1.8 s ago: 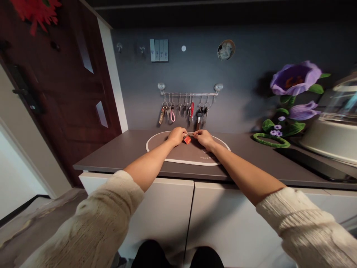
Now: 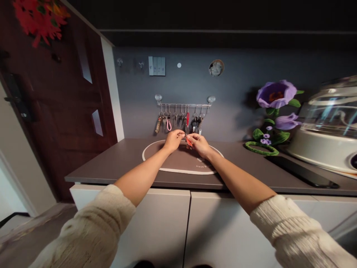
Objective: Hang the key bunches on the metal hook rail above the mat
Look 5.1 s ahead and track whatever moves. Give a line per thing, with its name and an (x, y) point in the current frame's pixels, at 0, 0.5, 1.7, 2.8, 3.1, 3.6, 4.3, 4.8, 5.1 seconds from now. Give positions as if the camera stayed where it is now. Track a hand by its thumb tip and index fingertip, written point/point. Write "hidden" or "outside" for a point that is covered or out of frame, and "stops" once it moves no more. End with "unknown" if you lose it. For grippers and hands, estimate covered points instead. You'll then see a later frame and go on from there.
key bunch with small red tag: (189, 142) (193, 139) (211, 117) (208, 119) stops
left hand: (184, 135)/(186, 134) (184, 137)/(186, 137) (189, 146)/(189, 149) (186, 146)/(187, 147) (183, 143)/(180, 128) (176, 160)/(164, 132) (173, 148)/(160, 130) (168, 124)/(157, 116) (174, 119)/(166, 118)
right hand: (187, 136)/(187, 138) (192, 133)/(192, 136) (211, 114)/(211, 113) (208, 130)/(211, 128) (202, 132)/(204, 124) (196, 157)/(200, 134) (198, 146)/(201, 133) (201, 123)/(213, 118) (194, 121)/(205, 117)

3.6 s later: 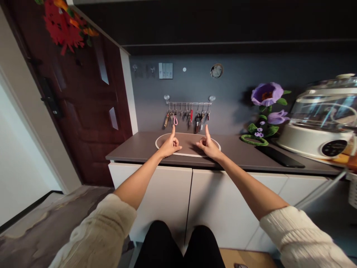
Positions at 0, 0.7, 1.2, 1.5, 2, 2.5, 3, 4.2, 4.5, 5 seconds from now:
key bunch with small red tag: (208, 117) (208, 117) (208, 117) (206, 115) (206, 112) (208, 102) hidden hidden hidden hidden
key bunch with long brown fob: (167, 120) (167, 120) (167, 120) (171, 117) (171, 114) (172, 103) hidden hidden hidden hidden
key bunch with pink loop: (175, 120) (175, 120) (175, 120) (178, 120) (179, 118) (180, 107) (178, 137) (178, 138) (177, 138) (173, 138)
dark metal key bunch: (186, 116) (186, 116) (186, 116) (186, 116) (186, 116) (186, 116) (186, 116) (191, 104) (185, 118) hidden
key bunch with long red fob: (191, 116) (191, 116) (191, 116) (191, 116) (191, 116) (191, 116) (191, 116) (194, 105) (188, 117) (198, 138)
key bunch with dark strap: (197, 121) (197, 121) (197, 121) (198, 118) (200, 120) (201, 112) (202, 135) (199, 138) (199, 138) hidden
key bunch with silver pendant: (202, 121) (202, 121) (202, 121) (203, 116) (203, 113) (205, 103) hidden hidden hidden hidden
left hand: (182, 147)/(173, 126) (179, 139)/(169, 125) (175, 120)/(165, 113) (180, 116)/(173, 115) (179, 110)/(175, 112) (180, 101)/(178, 102) (180, 141)/(180, 135) (175, 140)/(178, 139) (174, 140)/(178, 139) (173, 144)/(176, 134)
right hand: (197, 145)/(201, 128) (199, 137)/(202, 128) (203, 119)/(214, 114) (197, 117)/(207, 114) (200, 114)/(207, 113) (201, 105)/(208, 101) (197, 137)/(194, 132) (190, 106)/(189, 107) (184, 121)/(187, 123) (194, 131)/(196, 132)

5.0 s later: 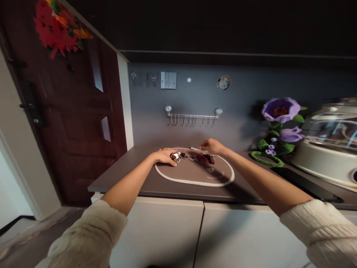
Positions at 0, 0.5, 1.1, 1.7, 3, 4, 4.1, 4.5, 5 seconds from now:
left hand: (176, 165)/(179, 151) (177, 143)/(170, 159) (167, 144)/(164, 163) (179, 141)/(174, 151) (176, 156)/(176, 158) (176, 149)/(176, 151) stops
right hand: (200, 149)/(201, 150) (198, 144)/(203, 160) (212, 146)/(213, 163) (194, 143)/(193, 153) (181, 153)/(182, 153) (177, 156)/(178, 155) (177, 155)/(179, 155) (180, 149)/(181, 151) (181, 150)/(183, 151)

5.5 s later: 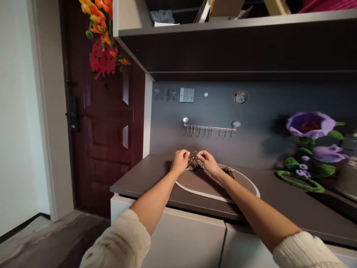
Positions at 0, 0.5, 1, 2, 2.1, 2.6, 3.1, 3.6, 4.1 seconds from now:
key bunch with long brown fob: (194, 160) (186, 143) (188, 141) (190, 136) (195, 135) (194, 141) (189, 141) (185, 140) hidden
left hand: (188, 153)/(189, 155) (175, 150)/(178, 153) (176, 151)/(179, 154) (187, 157)/(188, 158) (188, 157)/(188, 159) (184, 159)/(185, 156) (175, 154)/(177, 154) (172, 153)/(174, 153) (172, 153)/(174, 153)
right hand: (197, 154)/(198, 156) (188, 134)/(190, 137) unknown

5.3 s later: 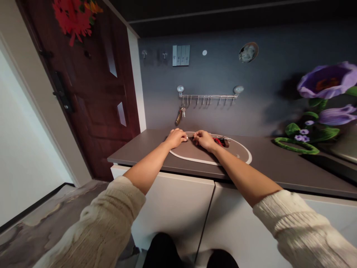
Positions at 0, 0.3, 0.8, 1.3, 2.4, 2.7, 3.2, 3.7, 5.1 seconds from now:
key bunch with pink loop: (186, 138) (188, 140) (190, 136) (191, 134) (196, 136) (196, 132) (194, 114) (188, 110) (187, 116)
left hand: (186, 140)/(186, 141) (186, 135)/(187, 137) (186, 128)/(187, 130) (186, 124)/(186, 125) (185, 124)/(185, 125) (183, 128)/(184, 130) (179, 128)/(180, 130) stops
right hand: (195, 137)/(194, 137) (194, 137)/(194, 137) (194, 135)/(194, 134) (194, 125)/(192, 126) (196, 125)/(196, 126) (198, 121)/(198, 123) (196, 106)/(196, 108) (189, 103)/(190, 103) (194, 110)/(193, 109)

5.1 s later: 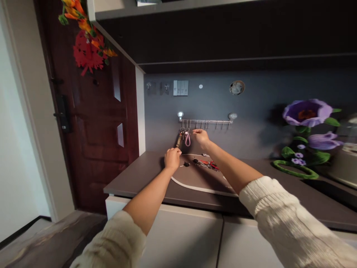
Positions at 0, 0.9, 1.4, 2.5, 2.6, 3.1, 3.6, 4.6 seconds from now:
small black-headed key bunch: (186, 164) (186, 164) (186, 162) (192, 162) (192, 162) (194, 161) (194, 145) (190, 131)
left hand: (179, 152)/(181, 154) (187, 162)/(188, 162) (187, 161)/(188, 162) (192, 158)/(190, 157) (193, 158)/(190, 158) (191, 157)/(191, 158) (187, 156)/(187, 158) (187, 158)/(188, 159)
right hand: (192, 134)/(192, 132) (196, 162)/(195, 164) (195, 163)/(194, 165) (192, 158)/(194, 159) (193, 158)/(194, 160) (196, 157)/(196, 158) (195, 142)/(196, 143) (192, 128)/(192, 128)

